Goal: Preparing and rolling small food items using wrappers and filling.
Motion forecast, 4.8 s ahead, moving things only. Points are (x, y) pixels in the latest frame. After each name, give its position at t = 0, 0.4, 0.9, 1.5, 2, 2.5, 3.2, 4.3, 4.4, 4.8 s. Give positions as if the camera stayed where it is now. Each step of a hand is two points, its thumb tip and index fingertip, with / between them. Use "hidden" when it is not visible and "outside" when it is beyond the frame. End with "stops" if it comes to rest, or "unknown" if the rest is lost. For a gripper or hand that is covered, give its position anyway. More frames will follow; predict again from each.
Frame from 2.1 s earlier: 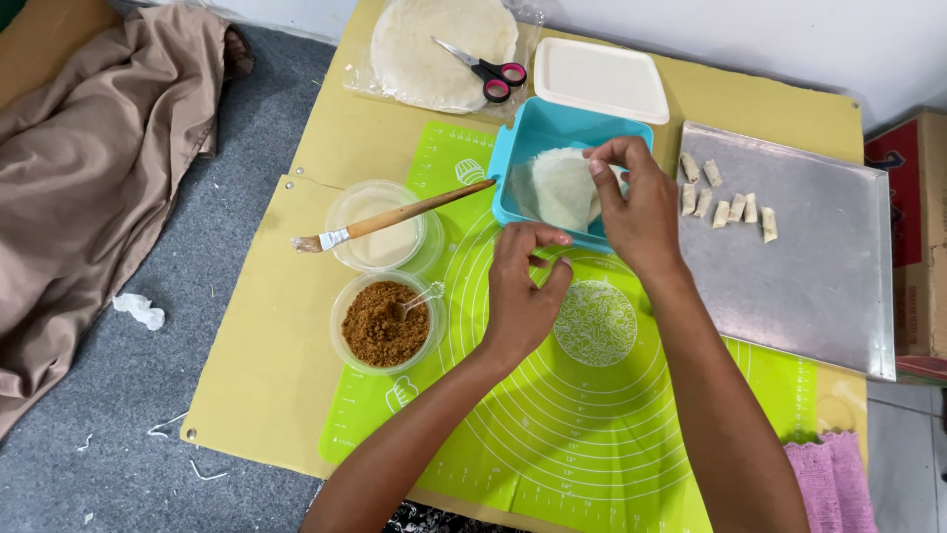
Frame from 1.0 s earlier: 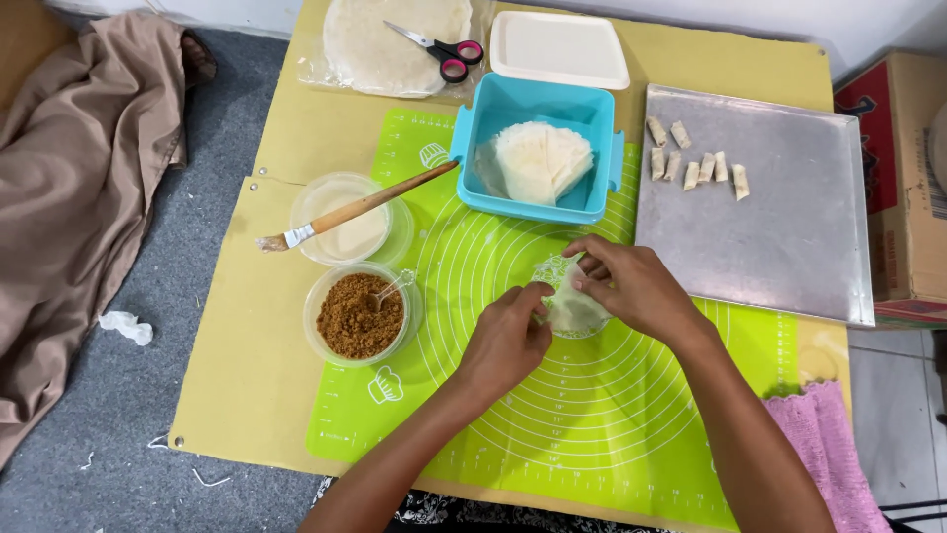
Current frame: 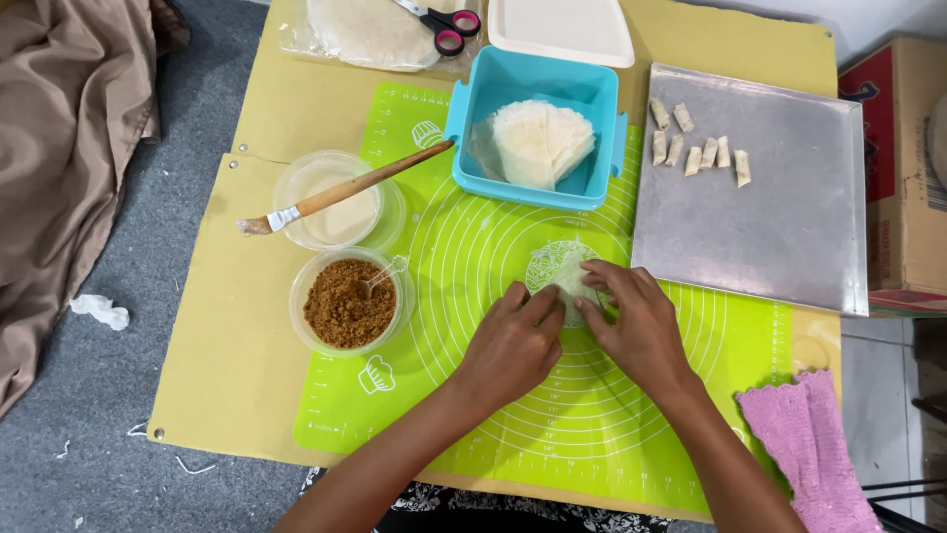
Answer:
small clear plastic spoon: (385, 274) (385, 274) (380, 278) (385, 282) (392, 278) (398, 280) (399, 279) (601, 287) stops
left hand: (557, 333)/(566, 308) (553, 332)/(567, 303) (466, 335)/(478, 329) (393, 338)/(432, 323) (404, 335)/(442, 321) (416, 337)/(454, 325) (424, 337)/(465, 325) (554, 311)/(565, 274) stops
right hand: (583, 300)/(584, 267) (582, 278)/(580, 264) (394, 278)/(398, 267) (390, 270)/(389, 273) (397, 265)/(400, 270) (413, 260)/(419, 265) (422, 261)/(423, 260) (632, 284)/(636, 278) (629, 287)/(631, 279) (625, 290)/(628, 280)

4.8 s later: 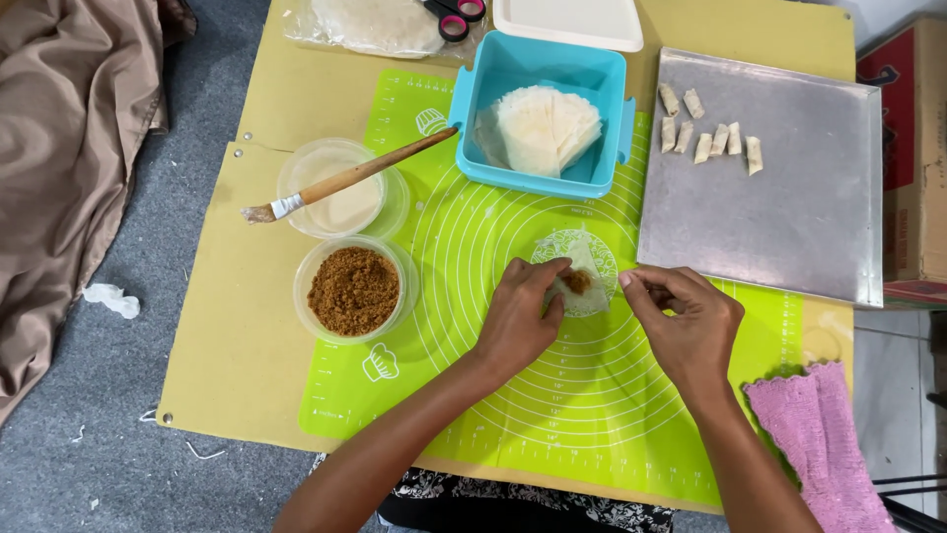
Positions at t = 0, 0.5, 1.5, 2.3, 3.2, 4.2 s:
small clear plastic spoon: (602, 278) (610, 277) (610, 271) (530, 255) (388, 276) (388, 276)
wooden-handled brush: (352, 175) (352, 175) (352, 175) (352, 175) (352, 175) (410, 172)
left hand: (554, 298)/(567, 261) (554, 298)/(569, 262) (556, 301)/(569, 248) (524, 320)/(527, 291) (526, 341)/(531, 316) (533, 347)/(540, 326)
right hand: (629, 277)/(632, 267) (642, 275)/(647, 268) (644, 265)/(647, 262) (566, 238)/(574, 227) (399, 186)/(398, 185) (426, 157)/(418, 166)

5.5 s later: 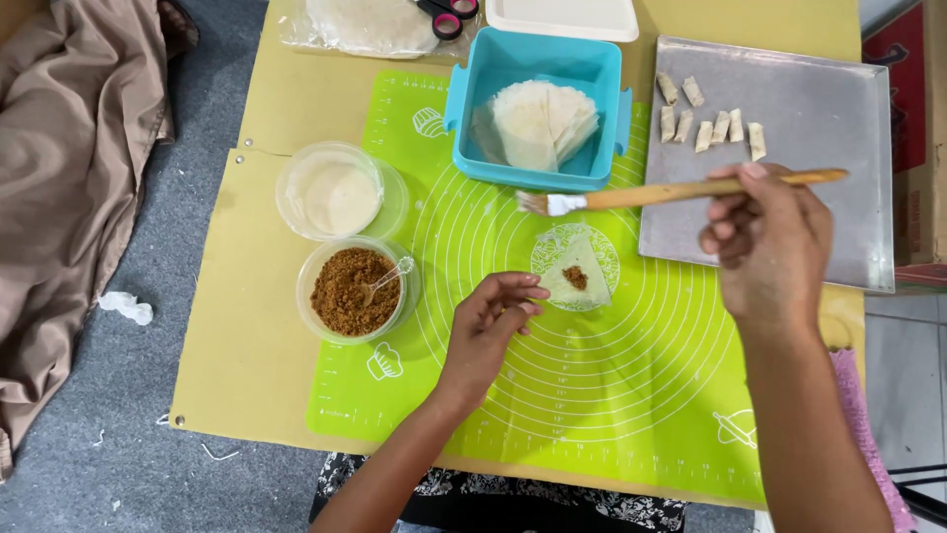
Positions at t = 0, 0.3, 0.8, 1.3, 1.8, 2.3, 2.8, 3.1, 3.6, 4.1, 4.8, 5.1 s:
wooden-handled brush: (681, 191) (738, 243) (726, 254) (713, 256) (721, 261) (712, 263) (715, 264) (724, 263) (726, 252) (733, 251) (382, 181) (361, 184)
left hand: (529, 306)/(536, 285) (550, 301)/(563, 271) (557, 307)/(568, 276) (553, 304)/(560, 270) (553, 290)/(557, 247) (541, 287)/(545, 249) (541, 288)/(544, 251) (541, 289)/(542, 253) (540, 290)/(543, 252) (538, 291)/(542, 254) (523, 316)/(532, 268) (511, 316)/(518, 266)
right hand: (743, 170)/(720, 174) (789, 234)/(766, 235) (774, 245)/(750, 248) (766, 250)/(740, 251) (778, 257)/(754, 259) (766, 257)/(743, 260) (770, 260)/(751, 262) (777, 260)/(758, 265) (782, 252)/(766, 255) (797, 255)/(780, 253) (445, 149)/(430, 164) (409, 153)/(396, 166)

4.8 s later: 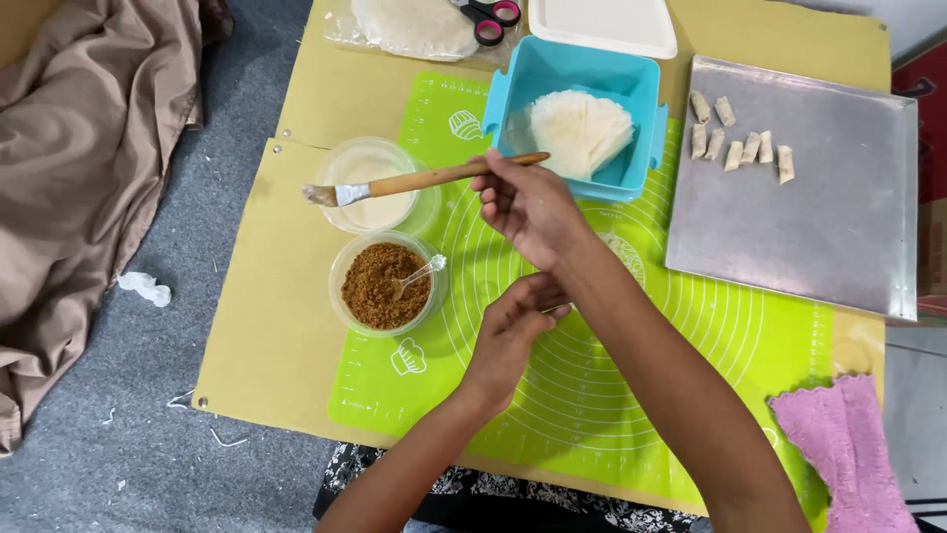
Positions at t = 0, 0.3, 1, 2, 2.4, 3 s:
wooden-handled brush: (426, 178) (402, 180) (398, 173) stops
left hand: (557, 318)/(568, 272) (542, 318)/(551, 269) (552, 319)/(556, 280) (584, 261)/(603, 265) (575, 266)/(603, 267) (571, 284)/(589, 283)
right hand: (491, 150)/(473, 164) (454, 152)/(438, 164) (441, 154)/(440, 169) (575, 299)/(588, 294) (575, 297)/(590, 297) (593, 294)/(597, 294)

